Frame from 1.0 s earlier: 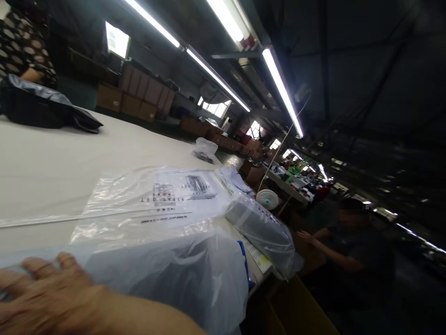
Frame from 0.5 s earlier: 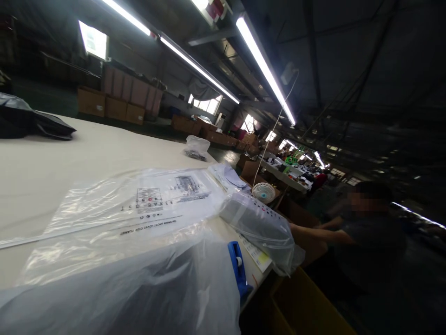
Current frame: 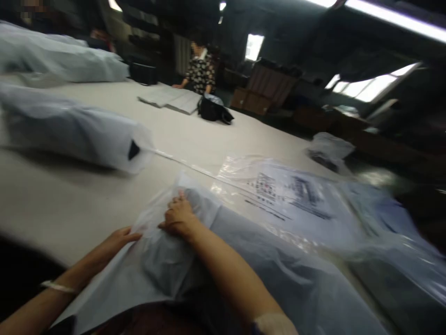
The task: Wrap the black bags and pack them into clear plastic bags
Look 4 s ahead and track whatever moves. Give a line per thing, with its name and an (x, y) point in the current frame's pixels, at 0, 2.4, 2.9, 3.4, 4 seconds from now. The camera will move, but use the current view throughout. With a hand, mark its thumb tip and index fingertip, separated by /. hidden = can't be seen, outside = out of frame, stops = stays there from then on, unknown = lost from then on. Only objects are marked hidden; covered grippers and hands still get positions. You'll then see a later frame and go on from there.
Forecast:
black bag in translucent white wrap: (240, 274) (289, 298) (267, 281) (249, 267) (232, 254)
clear printed plastic bag: (261, 195) (261, 195) (261, 195) (261, 195) (254, 189)
left hand: (157, 225)/(152, 227) (257, 202)/(254, 190) (224, 193)/(229, 208) (206, 183)/(200, 185) (229, 203)/(229, 200)
right hand: (153, 219)/(166, 220) outside unknown

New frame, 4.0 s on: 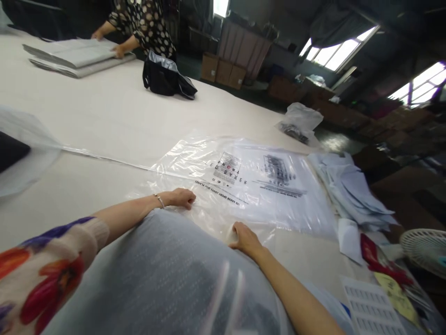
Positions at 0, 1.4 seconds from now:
clear printed plastic bag: (220, 186) (243, 210)
left hand: (189, 207)/(189, 204) (178, 182)/(175, 182)
right hand: (232, 248)/(232, 235) (311, 277)/(315, 282)

